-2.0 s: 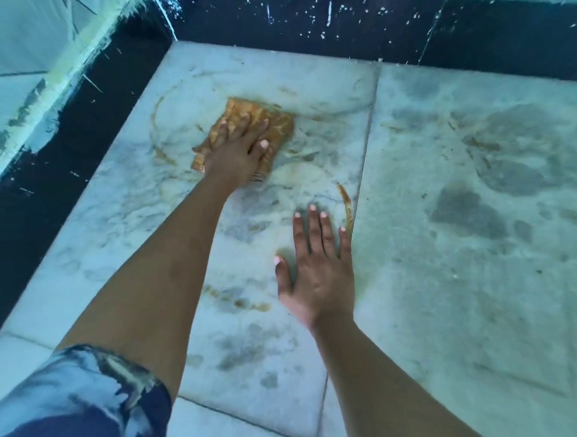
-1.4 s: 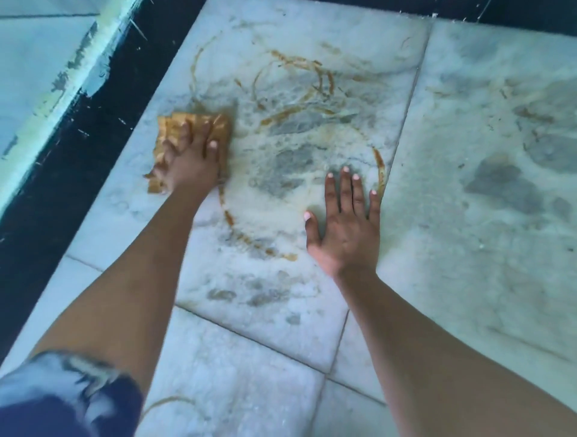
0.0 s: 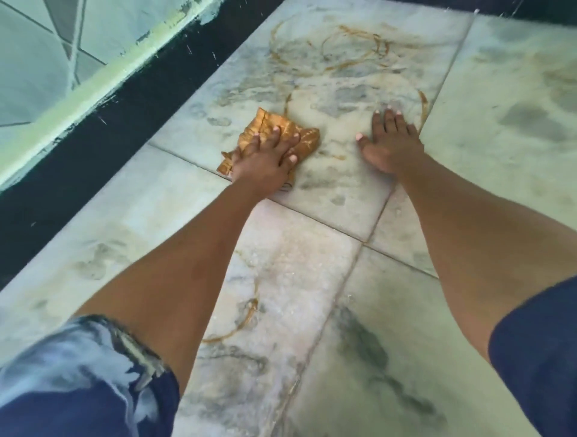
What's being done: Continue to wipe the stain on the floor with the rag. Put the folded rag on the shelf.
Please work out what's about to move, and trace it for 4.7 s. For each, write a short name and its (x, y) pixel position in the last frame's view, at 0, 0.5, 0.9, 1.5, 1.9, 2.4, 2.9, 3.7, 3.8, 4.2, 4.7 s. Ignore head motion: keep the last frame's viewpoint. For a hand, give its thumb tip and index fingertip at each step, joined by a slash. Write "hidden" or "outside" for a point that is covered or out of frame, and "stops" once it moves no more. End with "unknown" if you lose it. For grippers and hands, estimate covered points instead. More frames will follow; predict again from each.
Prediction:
orange-brown patterned rag: (269, 147) (312, 217) hidden hidden hidden hidden hidden hidden hidden hidden hidden
left hand: (292, 153)/(295, 134) (279, 189)/(320, 197) unknown
right hand: (359, 133)/(377, 111) (406, 217)/(410, 192) outside unknown

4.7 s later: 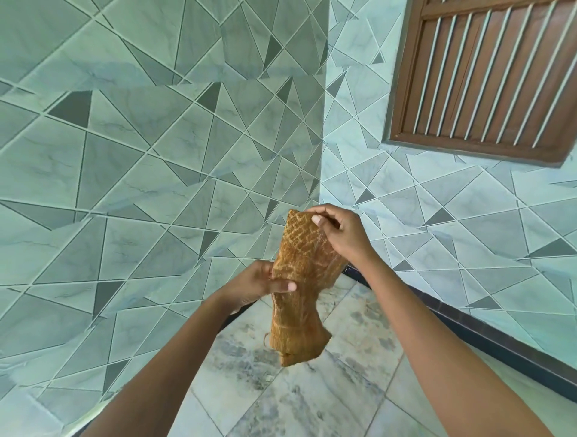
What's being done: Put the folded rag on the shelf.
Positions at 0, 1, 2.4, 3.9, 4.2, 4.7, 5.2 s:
orange-brown patterned rag: (303, 281) (288, 292) (314, 278) (509, 381) outside hidden hidden
left hand: (297, 287)/(298, 281) (283, 262)/(280, 256) (292, 259)/(293, 261) (495, 353)/(495, 344) outside unknown
right hand: (314, 218)/(305, 211) (308, 272)/(303, 278) (333, 253)/(328, 254) (536, 394)/(551, 384) outside unknown

